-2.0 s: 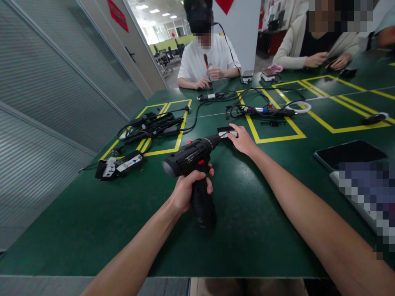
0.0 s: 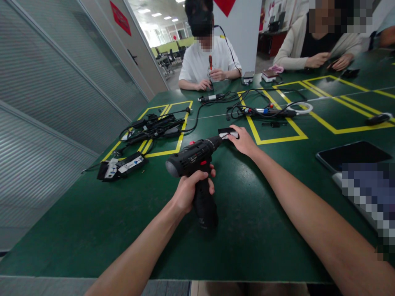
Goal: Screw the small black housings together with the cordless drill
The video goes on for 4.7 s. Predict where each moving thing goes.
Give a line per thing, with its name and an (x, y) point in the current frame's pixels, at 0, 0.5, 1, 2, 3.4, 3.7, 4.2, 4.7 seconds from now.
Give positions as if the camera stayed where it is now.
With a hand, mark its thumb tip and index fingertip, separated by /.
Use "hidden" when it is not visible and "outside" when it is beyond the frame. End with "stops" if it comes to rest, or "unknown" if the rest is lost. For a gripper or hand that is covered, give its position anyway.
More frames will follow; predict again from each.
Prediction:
left hand: (207, 174)/(213, 168) (216, 174)/(217, 170) (208, 172)/(212, 167) stops

